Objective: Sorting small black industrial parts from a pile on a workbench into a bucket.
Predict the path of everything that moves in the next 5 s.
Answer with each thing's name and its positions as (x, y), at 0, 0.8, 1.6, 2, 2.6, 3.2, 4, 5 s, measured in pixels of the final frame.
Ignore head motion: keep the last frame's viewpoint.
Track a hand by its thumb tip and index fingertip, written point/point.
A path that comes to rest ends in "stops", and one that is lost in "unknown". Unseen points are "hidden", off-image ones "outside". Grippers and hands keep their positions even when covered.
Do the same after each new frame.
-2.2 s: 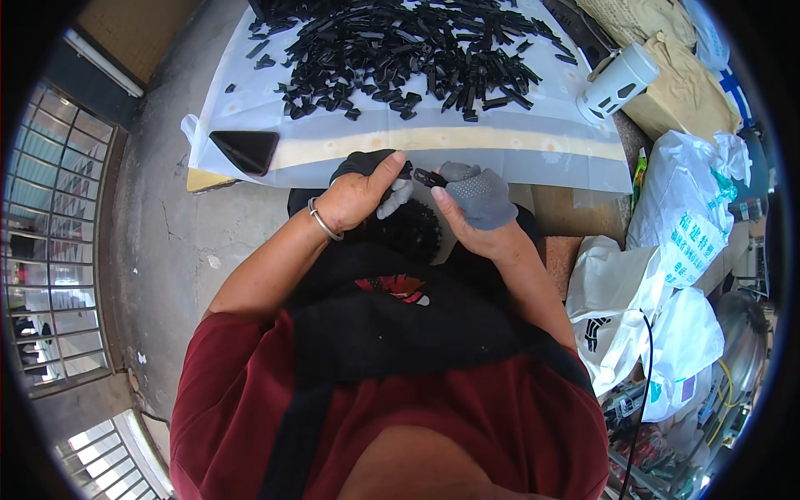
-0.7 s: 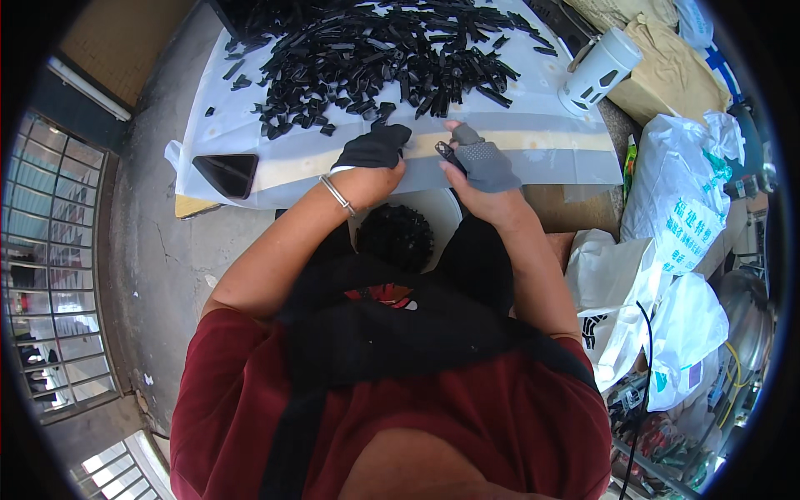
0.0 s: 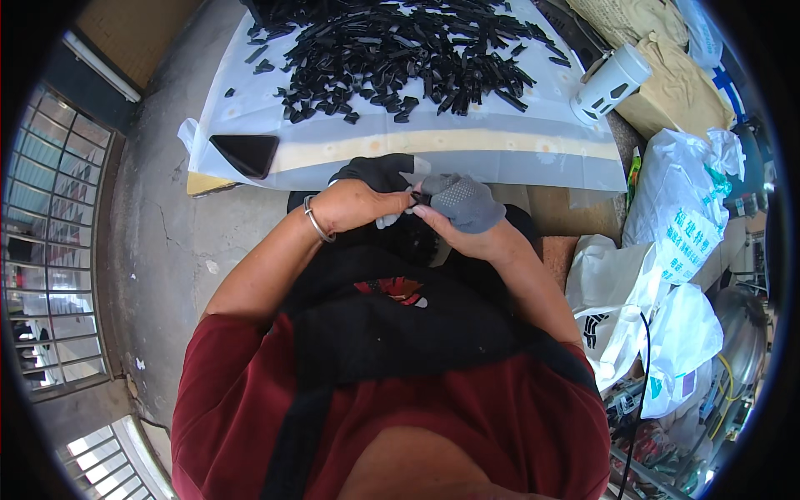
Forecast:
long black plastic clip arm: hidden hidden hidden hidden (458, 119) (404, 176) hidden hidden
left hand: (415, 196)/(420, 176) (401, 159)/(410, 174) (403, 113)/(393, 105) (387, 130)/(384, 114) (372, 142)/(375, 116) (386, 174)/(393, 186) (385, 156)/(374, 148) (387, 193)/(396, 183)
right hand: (419, 211)/(415, 190) (425, 197)/(430, 177) (454, 119)/(461, 108) (464, 132)/(469, 125) (462, 138)/(466, 131) (406, 195)/(411, 175) (428, 166)/(430, 155) (408, 192)/(412, 177)

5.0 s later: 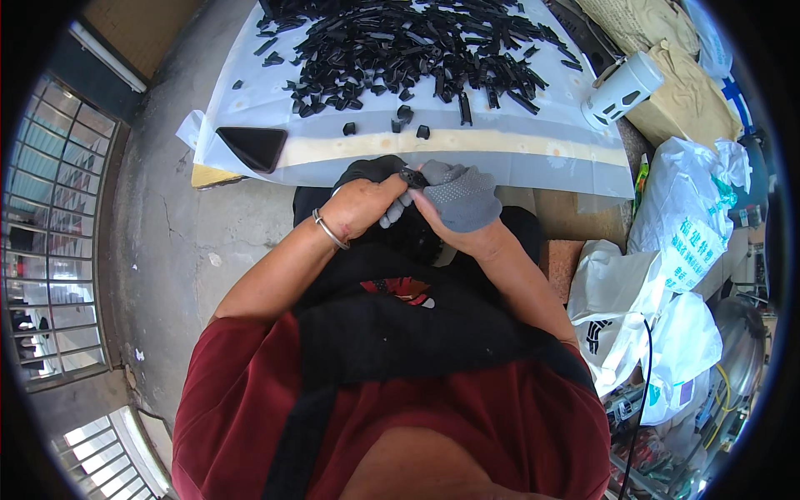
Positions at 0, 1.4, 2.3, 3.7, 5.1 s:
long black plastic clip arm: (414, 179) (411, 191) (416, 192) (420, 200) hidden
left hand: (397, 192)/(405, 182) (396, 160)/(400, 176) (406, 164)/(405, 180) (404, 177)/(435, 188) (399, 133)/(386, 132)
right hand: (419, 192)/(423, 177) (418, 204)/(427, 192) (418, 203)/(426, 184) (420, 218)/(426, 205) (446, 169)/(453, 156)

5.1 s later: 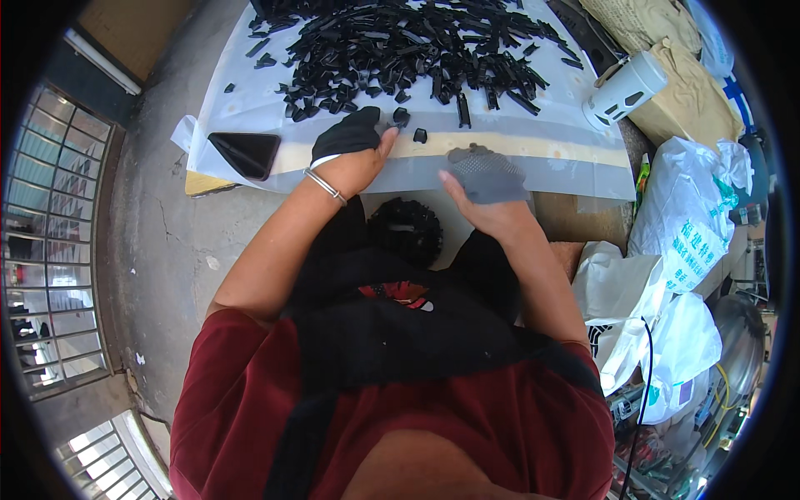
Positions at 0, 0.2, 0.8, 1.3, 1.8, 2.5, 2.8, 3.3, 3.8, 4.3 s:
long black plastic clip arm: (464, 110) (455, 130) (423, 205) (431, 191) hidden hidden hidden hidden hidden hidden
long black plastic clip arm: hidden hidden hidden hidden hidden hidden (464, 137) (416, 183) (421, 185) (422, 198)
small black plastic cap: hidden hidden (411, 199) (401, 185) hidden hidden hidden hidden hidden hidden
left hand: (397, 135)/(384, 134) (395, 128)/(393, 119) (410, 203)/(413, 159) (391, 165)/(406, 192) (417, 185)/(420, 194) (349, 128)/(353, 112) (351, 127)/(356, 114) (411, 181)/(408, 186) (401, 160)/(408, 172) (406, 180)/(392, 179)
right hand: (446, 173)/(453, 159) (457, 126)/(464, 116) (421, 218)/(418, 190) (430, 211)/(436, 193) (413, 219)/(424, 206) (509, 113)/(517, 111) (472, 146)/(475, 129) (410, 198)/(419, 181) (430, 203)/(436, 189) (430, 189)/(440, 172)

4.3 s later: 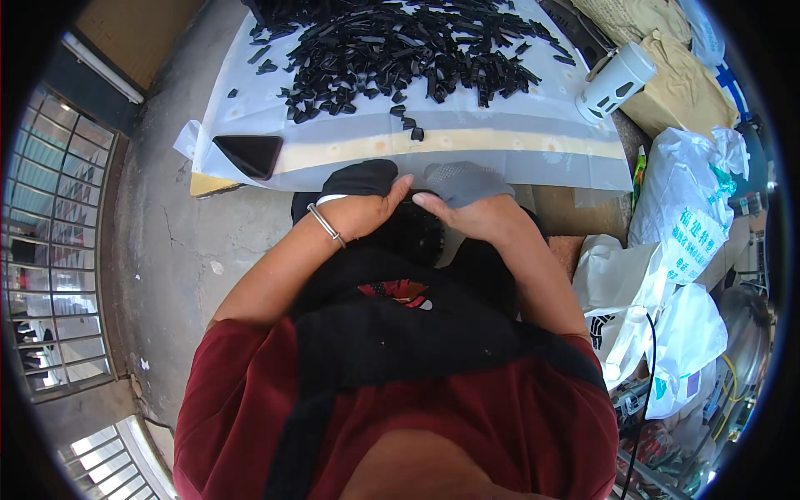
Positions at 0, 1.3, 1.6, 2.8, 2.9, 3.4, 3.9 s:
long black plastic clip arm: hidden (484, 104) (484, 104) (485, 109) (437, 153) (418, 184) (418, 189)
small black plastic cap: (418, 134) (403, 174) hidden hidden hidden hidden hidden
left hand: (403, 177)/(390, 177) (396, 161)/(405, 182) (408, 167)/(411, 182) (394, 140)/(388, 128) (400, 164)/(401, 160) (407, 172)/(407, 185) (399, 162)/(404, 181)
right hand: (427, 185)/(436, 169) (425, 197)/(431, 175) (424, 202)/(428, 187) (481, 123)/(483, 110) (441, 172)/(443, 152) (419, 200)/(425, 185) (428, 201)/(434, 192)

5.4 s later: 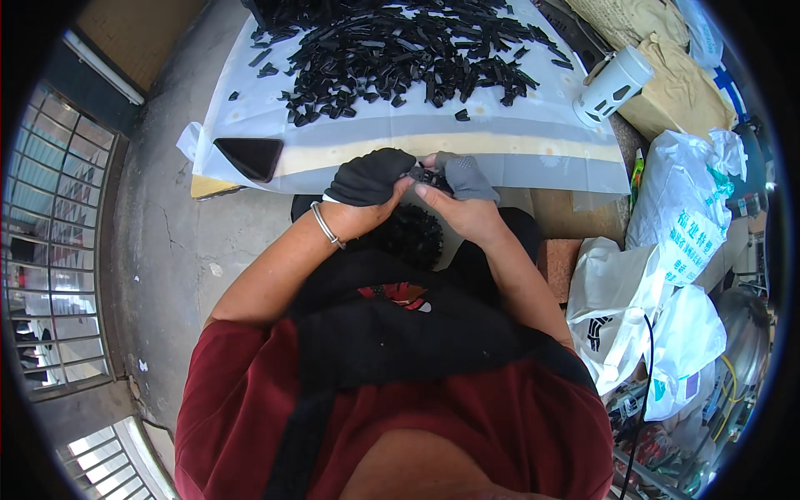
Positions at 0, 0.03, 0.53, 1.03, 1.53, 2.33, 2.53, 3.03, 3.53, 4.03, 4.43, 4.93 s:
long black plastic clip arm: (429, 176) (427, 179) (422, 180) (418, 194) (433, 179) (431, 188) (432, 189) (458, 191) (478, 193) (467, 190) (469, 164) hidden
small black plastic cap: (415, 171) (414, 174) (404, 175) (405, 185) (406, 178) (422, 179) (426, 180) (437, 181) (456, 185) hidden hidden hidden
left hand: (408, 178)/(407, 165) (408, 181)/(409, 168) (391, 161)/(405, 185) (399, 170)/(399, 189) (398, 161)/(400, 187) (420, 168)/(413, 180) (413, 155)/(439, 177) (430, 161)/(430, 192) (450, 168)/(436, 190) (449, 178)/(434, 191) (446, 147)/(450, 168) (465, 134)/(457, 121)
right hand: (425, 184)/(432, 156) (418, 189)/(427, 159) (416, 194)/(425, 172) (426, 208)/(439, 208) (432, 199)/(443, 201) (427, 202)/(426, 193) (428, 207)/(431, 194) (451, 207)/(451, 194) (462, 213)/(465, 193) (439, 203)/(441, 195) (455, 184)/(460, 169) (519, 102)/(522, 90)

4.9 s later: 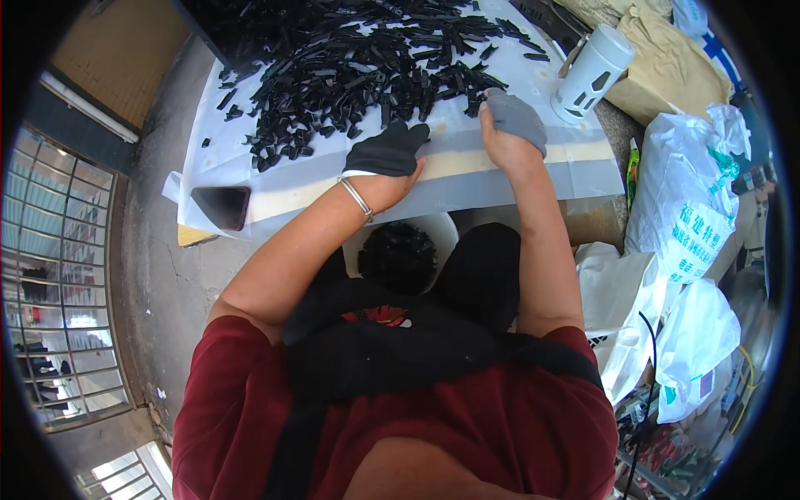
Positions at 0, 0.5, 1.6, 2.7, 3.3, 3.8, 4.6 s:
long black plastic clip arm: hidden (425, 156) (425, 156) (425, 156) (425, 156) (417, 155) (405, 153)
left hand: (426, 156)/(417, 143) (361, 160)/(357, 152) (360, 171)/(368, 163) (339, 205)/(357, 228) (351, 210)/(357, 218) (292, 145)/(287, 133) (313, 145)/(307, 130)
right hand: (484, 109)/(487, 95) (428, 124)/(439, 125) (397, 91)/(407, 88) (341, 234)/(347, 211) (365, 236)/(375, 224) (428, 161)/(436, 150) (424, 159)/(426, 146)

